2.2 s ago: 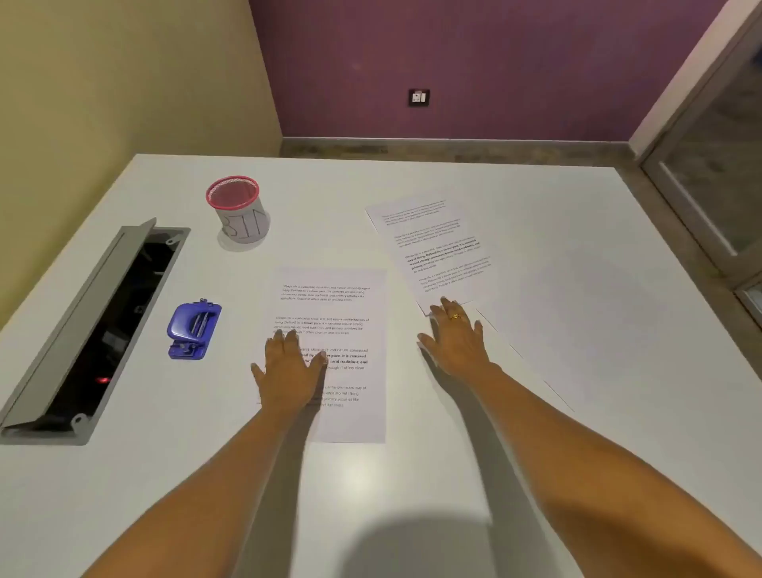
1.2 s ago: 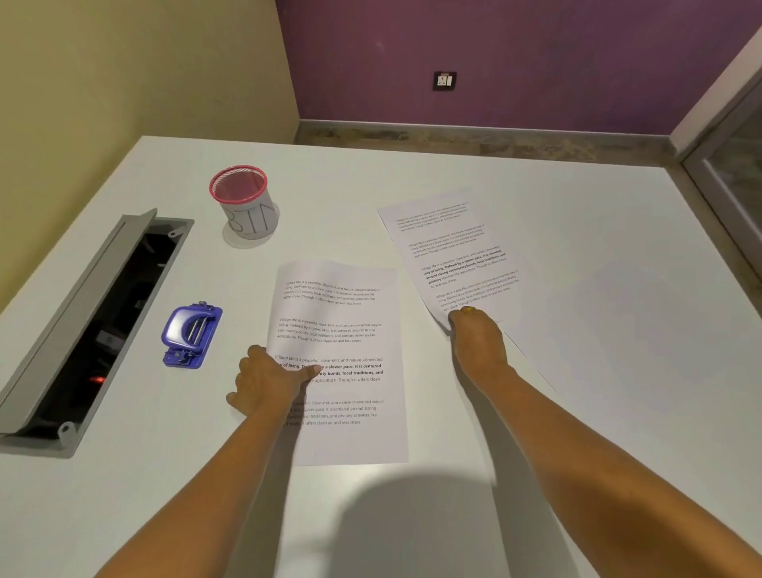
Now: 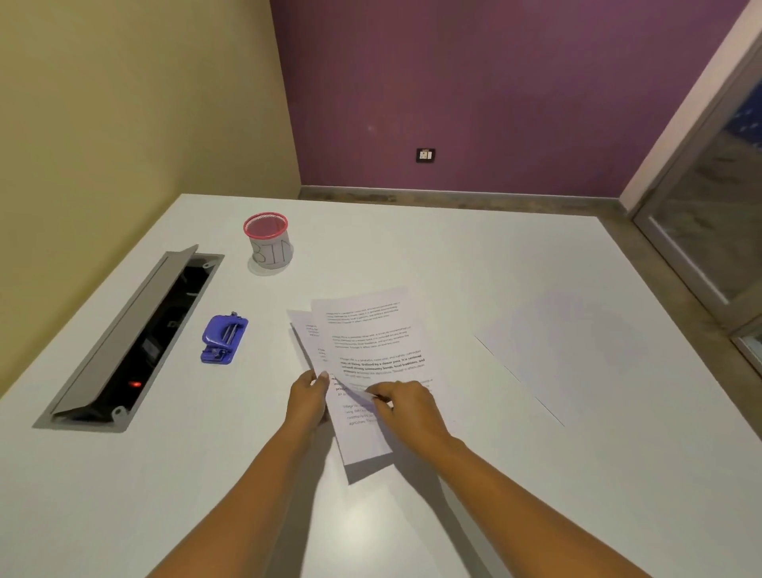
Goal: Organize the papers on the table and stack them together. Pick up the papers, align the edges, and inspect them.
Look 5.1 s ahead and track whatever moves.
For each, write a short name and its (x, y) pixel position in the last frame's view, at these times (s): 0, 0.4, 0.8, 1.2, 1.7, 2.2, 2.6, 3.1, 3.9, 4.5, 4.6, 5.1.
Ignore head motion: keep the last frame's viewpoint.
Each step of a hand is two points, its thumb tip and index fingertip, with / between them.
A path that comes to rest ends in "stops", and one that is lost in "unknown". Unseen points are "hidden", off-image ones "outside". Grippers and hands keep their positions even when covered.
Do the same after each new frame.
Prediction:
printed paper sheet: (351, 399) (368, 417) (369, 401) (367, 406) (370, 414) (372, 416) (382, 460) (372, 462) (375, 456) (385, 454) (386, 457) hidden
printed paper sheet: (375, 346) (371, 356) (371, 354) (374, 362) (377, 371) (376, 371) (384, 377) hidden hidden hidden hidden hidden
printed paper sheet: (564, 348) (564, 348) (564, 348) (517, 350) (512, 360) (505, 357) (444, 305) (382, 365) (391, 347) (420, 347) (419, 349) (419, 308)
left hand: (327, 372)/(336, 371) (338, 397)/(331, 375) (328, 391)/(310, 365) (329, 399)/(312, 366) (325, 409)/(313, 374) (324, 405)/(312, 373) (336, 408)/(323, 382) (335, 407)/(331, 396) (344, 381)/(346, 341) (348, 368)/(356, 325) (348, 373)/(356, 332) (350, 318)/(353, 295)
right hand: (376, 393)/(367, 389) (380, 408)/(383, 403) (499, 397)/(526, 374) (517, 410)/(521, 414) (537, 424)/(588, 423) (540, 407)/(562, 397) (476, 356)/(463, 342) (394, 421)/(380, 409) (430, 396)/(434, 392) (467, 363)/(461, 351) (465, 365)/(461, 353) (470, 330)/(472, 315)

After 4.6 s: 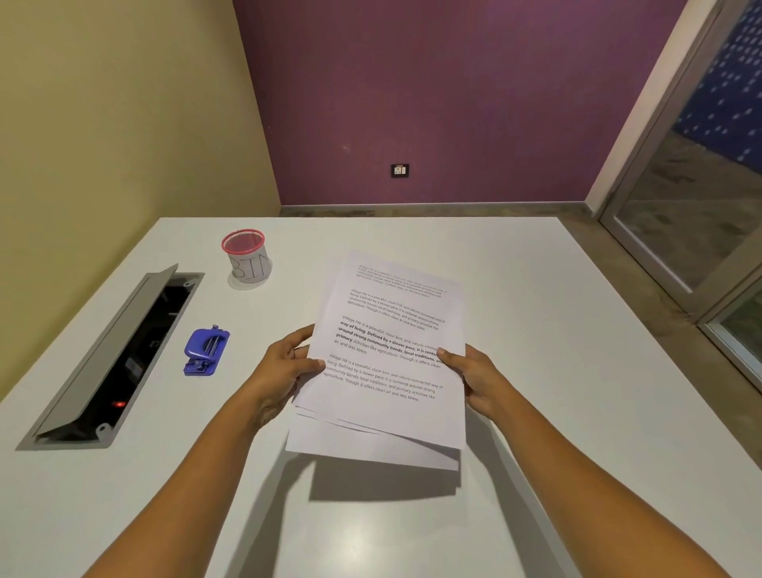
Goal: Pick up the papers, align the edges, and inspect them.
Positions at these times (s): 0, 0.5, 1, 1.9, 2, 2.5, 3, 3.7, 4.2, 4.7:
printed paper sheet: (389, 342) (386, 303) (399, 327) (395, 310) (391, 322) (391, 323) (394, 317) (396, 324) (363, 301) (364, 301)
left hand: (323, 367)/(329, 330) (322, 316)/(324, 294) (353, 334)/(357, 318) (343, 310)/(346, 298) (343, 320)/(343, 304) (340, 313)/(341, 300) (339, 314)/(344, 301) (342, 319)/(348, 309) (315, 306)/(320, 297) (306, 324)/(293, 330)
right hand: (433, 354)/(430, 345) (432, 320)/(434, 306) (437, 330)/(439, 316) (435, 312)/(439, 299) (433, 321)/(439, 305) (435, 315)/(440, 303) (438, 315)/(441, 303) (441, 329)/(448, 317) (435, 375)/(443, 383) (441, 347)/(437, 335)

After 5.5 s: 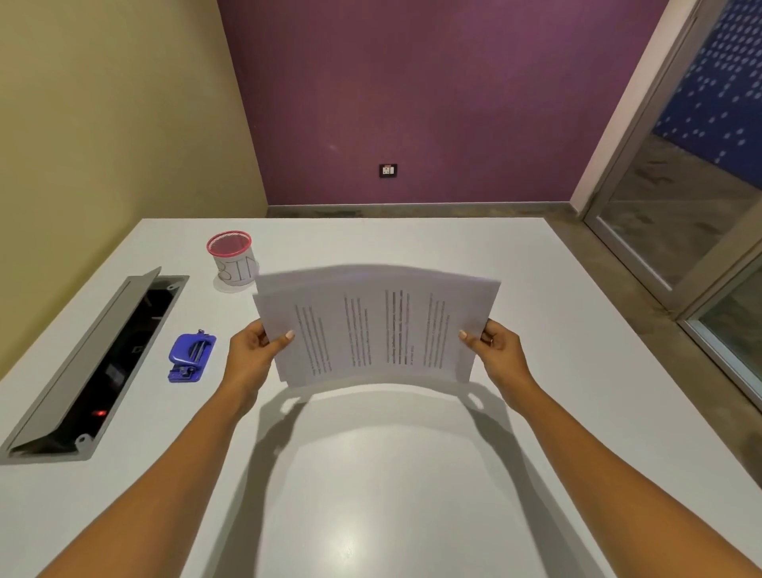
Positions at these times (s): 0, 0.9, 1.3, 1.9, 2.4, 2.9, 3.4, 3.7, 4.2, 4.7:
printed paper sheet: (376, 329) (382, 337) (384, 347) (384, 346) (386, 349) (387, 354) (378, 350) (380, 317) (386, 296) (371, 309)
left hand: (290, 332)/(289, 315) (295, 348)/(302, 334) (297, 351)/(300, 335) (298, 356)/(301, 341) (302, 360)/(302, 339) (303, 364)/(304, 348) (307, 353)/(312, 340) (312, 344)/(313, 333) (313, 353)/(302, 335) (318, 317)/(321, 304)
right hand: (460, 331)/(459, 318) (456, 341)/(456, 333) (459, 349)/(461, 337) (457, 353)/(460, 342) (460, 356)/(465, 344) (463, 361)/(470, 345) (441, 412)/(443, 420) (421, 367)/(413, 383) (440, 329)/(438, 318) (435, 325)/(432, 317)

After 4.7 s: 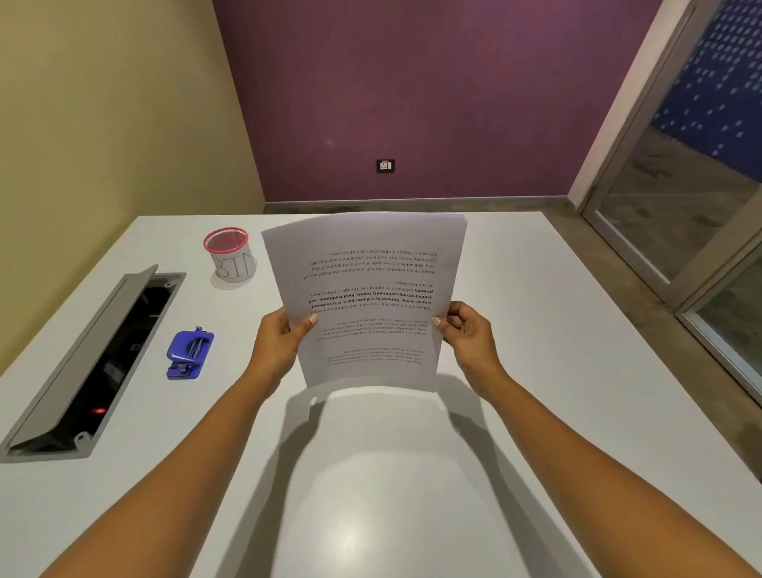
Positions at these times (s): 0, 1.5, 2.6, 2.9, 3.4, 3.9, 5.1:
printed paper sheet: (369, 304) (374, 320) (373, 318) (377, 313) (381, 326) (356, 319) (365, 329)
left hand: (315, 313)/(318, 299) (316, 322)/(322, 312) (316, 313)/(315, 296) (300, 295)/(293, 272) (322, 314)/(331, 298) (283, 317)/(285, 312) (283, 327)/(282, 315)
right hand: (433, 319)/(430, 311) (425, 320)/(426, 307) (428, 320)/(426, 309) (437, 294)/(430, 285) (400, 284)/(390, 281) (455, 300)/(461, 296) (450, 305)/(450, 293)

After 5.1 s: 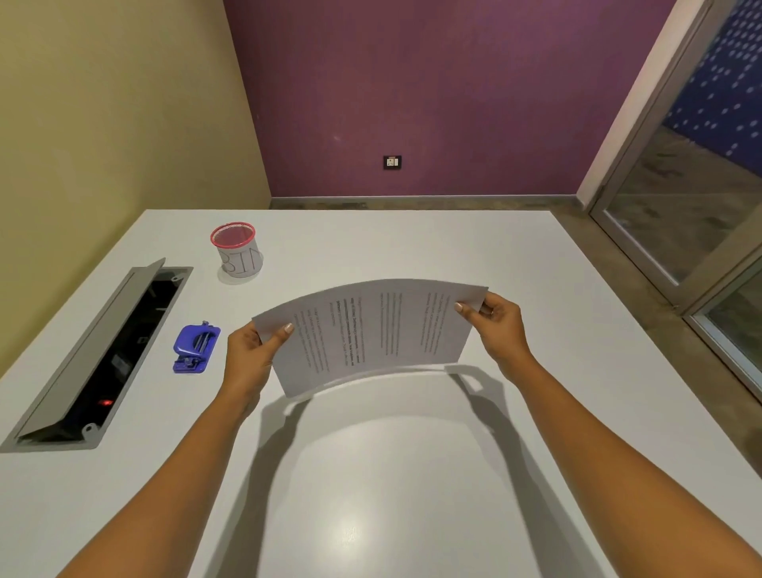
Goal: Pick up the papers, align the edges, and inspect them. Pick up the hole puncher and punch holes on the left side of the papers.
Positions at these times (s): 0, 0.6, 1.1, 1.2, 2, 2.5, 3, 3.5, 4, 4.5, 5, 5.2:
printed paper sheet: (371, 327) (375, 334) (374, 340) (365, 344) (357, 323) (379, 321) (381, 332) (374, 331) (373, 329) (383, 319) stops
blue hole puncher: (195, 347) (195, 347) (195, 347) (195, 347) (195, 347) (195, 347) (195, 347) (192, 344) (194, 351) (254, 340) (292, 324) (294, 325)
left hand: (290, 324)/(289, 311) (297, 329)/(298, 320) (298, 337)/(301, 335) (297, 339)/(300, 336) (302, 348)/(294, 336) (294, 361)/(289, 346) (221, 341)/(222, 336) (192, 332)/(181, 343) (201, 336)/(189, 347) (248, 331)/(241, 328) (285, 317)/(285, 311) (289, 316)/(289, 308)
right hand: (458, 304)/(458, 292) (460, 314)/(459, 302) (461, 341)/(473, 325) (456, 353)/(465, 342) (408, 354)/(407, 344) (437, 349)/(431, 328) (443, 347)/(435, 328) (430, 344)/(421, 333) (427, 341)/(418, 332) (438, 335)/(431, 323) (447, 328)/(436, 318) (445, 327)/(433, 317)

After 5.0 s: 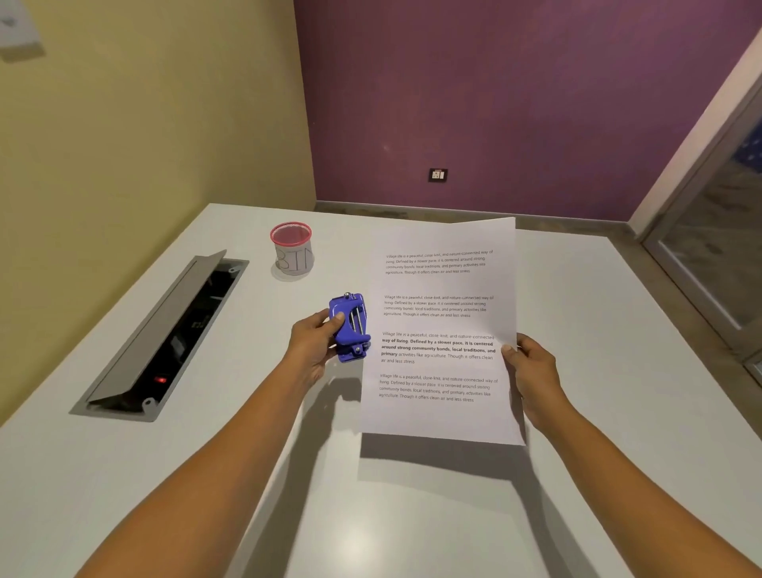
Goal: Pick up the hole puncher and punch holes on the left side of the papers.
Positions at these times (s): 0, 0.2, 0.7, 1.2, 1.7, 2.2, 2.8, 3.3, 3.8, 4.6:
printed paper sheet: (442, 329) (437, 332) (433, 331) (430, 341) (426, 354) (424, 359) (420, 364) stops
blue hole puncher: (349, 327) (352, 327) (358, 329) (363, 332) (369, 345) (372, 348) (369, 348) (370, 345) (368, 350) (366, 353)
left hand: (343, 318)/(340, 313) (347, 318)/(345, 310) (353, 319)/(352, 310) (360, 322)/(358, 316) (372, 333)/(363, 331) (371, 333)/(366, 339) (363, 338)/(364, 344) (365, 334)/(371, 339) (365, 333)/(360, 335) (360, 307)/(351, 303)
right hand: (505, 348)/(494, 336) (503, 346)/(491, 335) (497, 346)/(486, 333) (490, 356)/(480, 344) (476, 368)/(467, 359) (474, 370)/(465, 361) (469, 363)/(477, 356) (417, 347)/(426, 327) (411, 349)/(422, 331) (414, 352)/(423, 336)

